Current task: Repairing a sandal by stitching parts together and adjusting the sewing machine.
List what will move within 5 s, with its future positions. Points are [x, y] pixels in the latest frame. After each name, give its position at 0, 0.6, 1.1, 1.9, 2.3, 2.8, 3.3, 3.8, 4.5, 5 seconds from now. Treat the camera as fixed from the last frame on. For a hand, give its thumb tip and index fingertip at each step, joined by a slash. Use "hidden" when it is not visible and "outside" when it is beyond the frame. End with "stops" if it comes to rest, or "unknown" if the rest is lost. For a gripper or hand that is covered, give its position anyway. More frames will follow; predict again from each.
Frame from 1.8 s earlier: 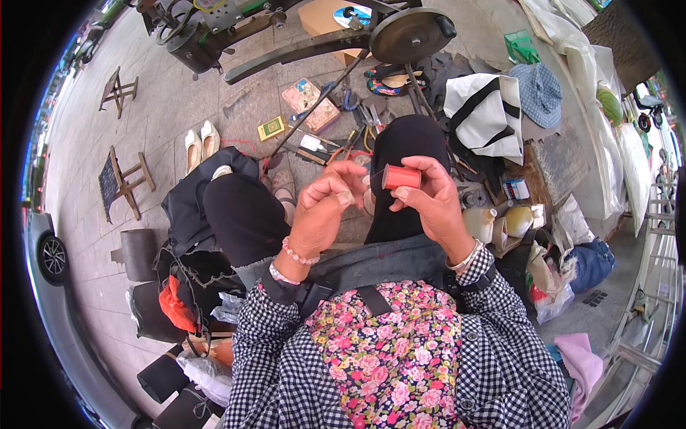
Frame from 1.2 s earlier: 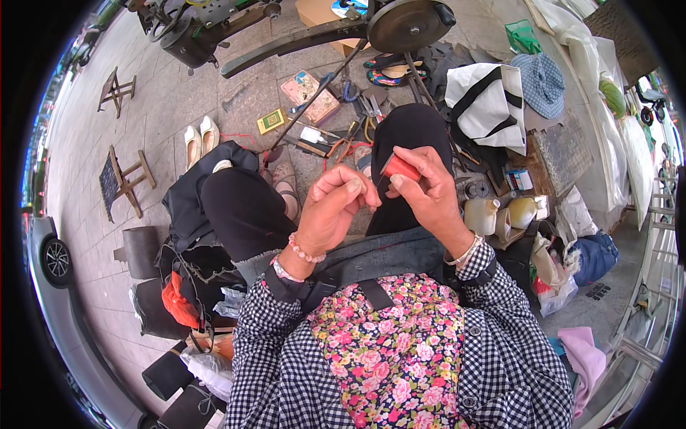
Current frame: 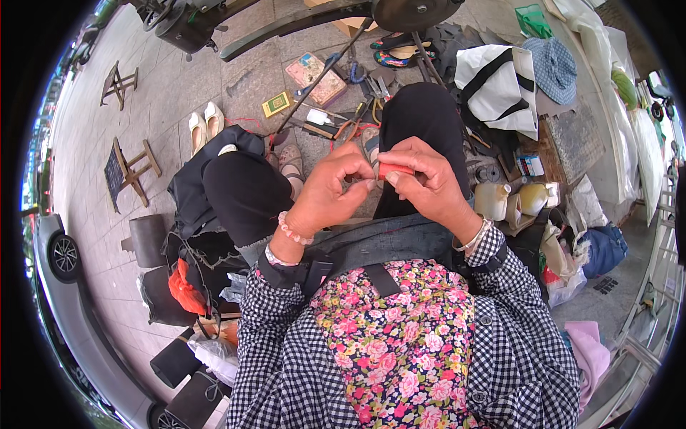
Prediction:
red thread spool: [394, 172] [394, 173] [395, 173] [398, 169] [400, 164] [399, 158] [405, 172] [528, 163] [423, 136] [427, 134]
left hand: [368, 185]/[367, 181] [368, 173]/[368, 166] [369, 174]/[368, 171] [372, 178]/[375, 174] [372, 180]/[375, 175] [385, 180]/[392, 177] [361, 178]/[366, 173] [280, 157]/[284, 145] [274, 163]/[276, 155] [305, 151]/[304, 142]
right hand: [396, 175]/[382, 159] [396, 178]/[384, 163] [397, 177]/[384, 162] [398, 173]/[387, 158] [399, 167]/[390, 153] [403, 160]/[392, 141] [419, 167]/[396, 153] [533, 167]/[531, 152] [427, 136]/[430, 132] [427, 119]/[432, 109]

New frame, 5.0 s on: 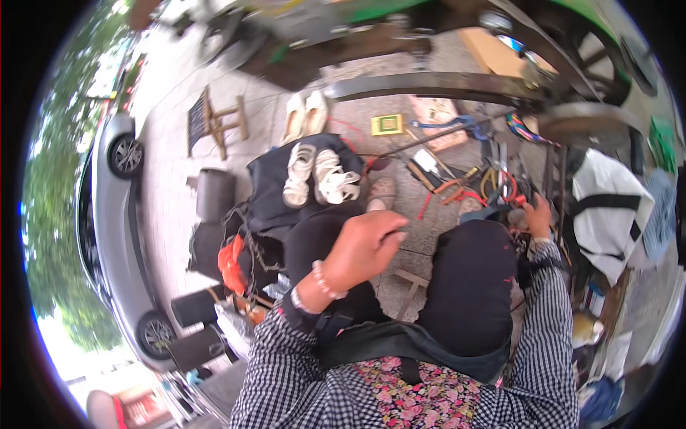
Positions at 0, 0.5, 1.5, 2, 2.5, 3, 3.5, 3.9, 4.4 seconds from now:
white strappy sandal with bow: [299, 175] [299, 175] [314, 181] [423, 244] [405, 281] [402, 296] [448, 278] [454, 287] [451, 281]
left hand: [402, 236]/[405, 225] [288, 212]/[280, 202] [285, 222]/[276, 211] [350, 249]/[348, 233] [379, 243]/[383, 216] [381, 249]/[385, 231] [391, 263]/[412, 238] [408, 281]/[420, 257] [404, 267]/[417, 246]
right hand: [527, 203]/[535, 193] [540, 245]/[538, 219] [466, 237]/[476, 192] [438, 269]/[468, 205] [448, 277]/[437, 265] [426, 288]/[421, 277] [460, 264]/[450, 249] [460, 280]/[444, 255] [467, 295]/[445, 256]

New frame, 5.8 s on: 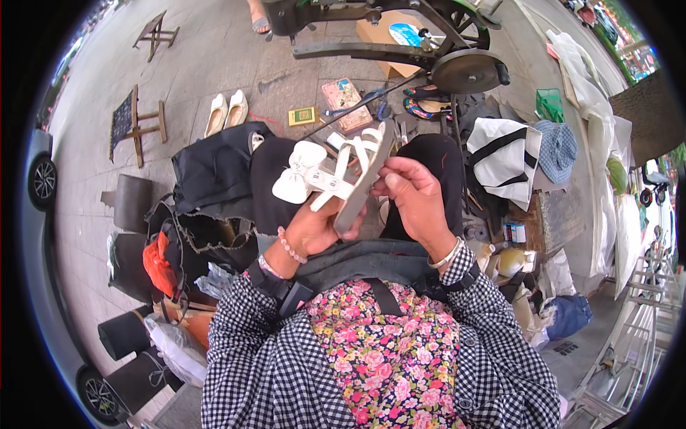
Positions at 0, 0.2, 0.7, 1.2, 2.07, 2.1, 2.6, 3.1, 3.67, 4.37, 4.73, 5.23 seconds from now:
white strappy sandal with bow: [345, 174] [342, 173] [343, 168] [350, 171] [371, 187] [371, 186] [381, 220] [374, 241] [375, 154] [380, 161] [373, 161] [373, 161]
white strappy sandal with bow: [256, 140] [256, 140] [256, 140] [256, 140] [256, 140] [256, 140] [256, 140] [256, 140] [256, 140] [256, 140] [275, 163] [254, 151]
left hand: [342, 195]/[359, 188] [330, 189]/[361, 191] [327, 188]/[358, 191] [335, 200]/[337, 176] [355, 212]/[350, 181] [357, 213]/[352, 179] [332, 223]/[357, 199] [337, 239]/[359, 219] [285, 177]/[283, 155] [255, 182]/[253, 169] [269, 179]/[253, 171] [211, 174]/[242, 153]
right hand: [391, 176]/[388, 163] [366, 198]/[364, 162] [357, 202]/[355, 164] [401, 172]/[396, 159] [408, 173]/[400, 164] [409, 172]/[400, 163] [416, 162]/[403, 157] [408, 197]/[395, 197] [398, 131]/[402, 133] [379, 159]/[376, 151] [342, 175]/[334, 164] [340, 158]/[334, 134]

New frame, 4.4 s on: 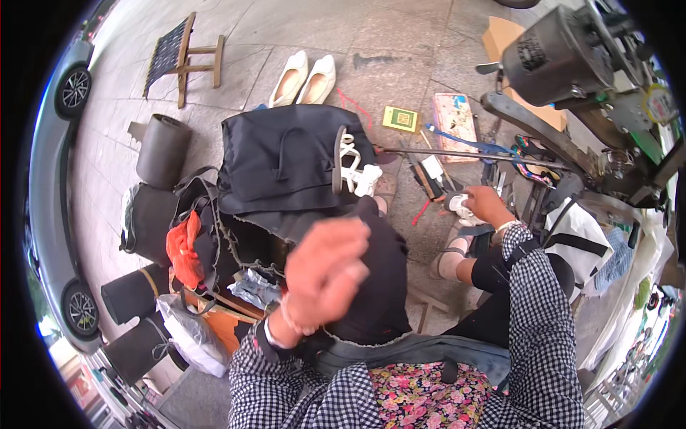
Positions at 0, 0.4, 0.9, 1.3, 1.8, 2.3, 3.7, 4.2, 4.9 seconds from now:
white strappy sandal with bow: [352, 164] [346, 162] [367, 214] [469, 289] [464, 281] [467, 350] [444, 359] [433, 362] [462, 326]
left hand: [355, 249]/[356, 230] [336, 181]/[318, 164] [297, 233]/[351, 212] [418, 296]/[454, 280] [426, 296]/[450, 275] [432, 327]/[470, 324] [410, 332]/[423, 334] [407, 342]/[424, 341] [441, 312]/[452, 280]
right hand: [465, 204]/[465, 192] [446, 245]/[440, 225] [482, 278]/[481, 234] [522, 302]/[514, 291] [521, 294]/[512, 286] [474, 330]/[472, 317] [437, 347]/[430, 335] [438, 350]/[438, 338] [481, 308]/[480, 294]

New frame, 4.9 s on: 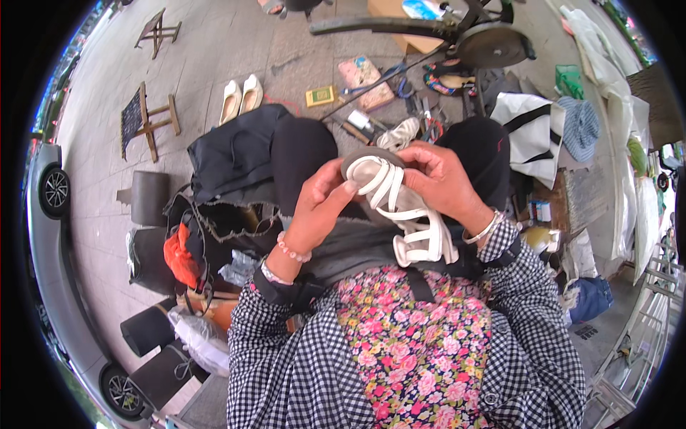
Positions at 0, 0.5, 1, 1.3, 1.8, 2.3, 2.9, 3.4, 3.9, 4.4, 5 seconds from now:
white strappy sandal with bow: [397, 202] [379, 184] [378, 192] [383, 183] [410, 191] [413, 183] [403, 169] [426, 143] [402, 140] [442, 133] [442, 133]
left hand: [357, 185]/[360, 159] [368, 188]/[377, 159] [371, 188]/[383, 170] [366, 176]/[378, 163] [368, 190]/[376, 171] [380, 202]/[385, 166] [380, 222]/[386, 201] [260, 216]/[261, 179] [316, 166]/[311, 145] [327, 154]/[325, 140] [315, 164]/[314, 149]
right hand: [401, 174]/[394, 163] [398, 153]/[397, 143] [405, 157]/[399, 150] [417, 160]/[407, 148] [412, 183]/[404, 167] [424, 178]/[406, 162] [428, 170]/[414, 169] [454, 120]/[450, 120] [422, 121]/[422, 124] unknown

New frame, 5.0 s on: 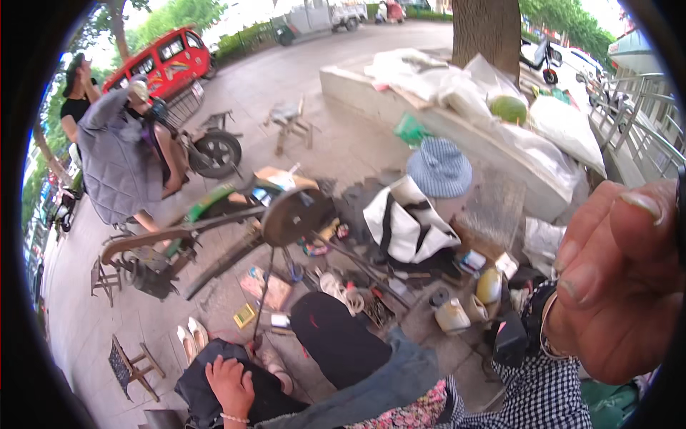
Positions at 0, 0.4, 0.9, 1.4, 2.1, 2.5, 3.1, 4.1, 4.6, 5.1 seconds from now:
large black thread spool: hidden hidden [379, 248] [381, 252] [386, 209] [304, 202] [299, 178] [252, 132] [230, 160] [230, 160]
left hand: [250, 375]/[243, 366] [243, 367]/[239, 358] [238, 377]/[232, 369] [242, 379]/[235, 371] [267, 359]/[260, 338] [282, 275]/[244, 227] [277, 316]/[282, 307] [277, 343]/[273, 335] [265, 356]/[268, 352] [257, 371]/[260, 367]
right hand: [613, 368]/[673, 222] [534, 239]/[533, 165] [391, 276]/[390, 266] [392, 250]/[386, 244] [407, 217]/[397, 205] [343, 192]/[319, 198] [322, 172]/[317, 171] [230, 129]/[255, 110] [217, 280]/[196, 240] [260, 342]/[258, 337]

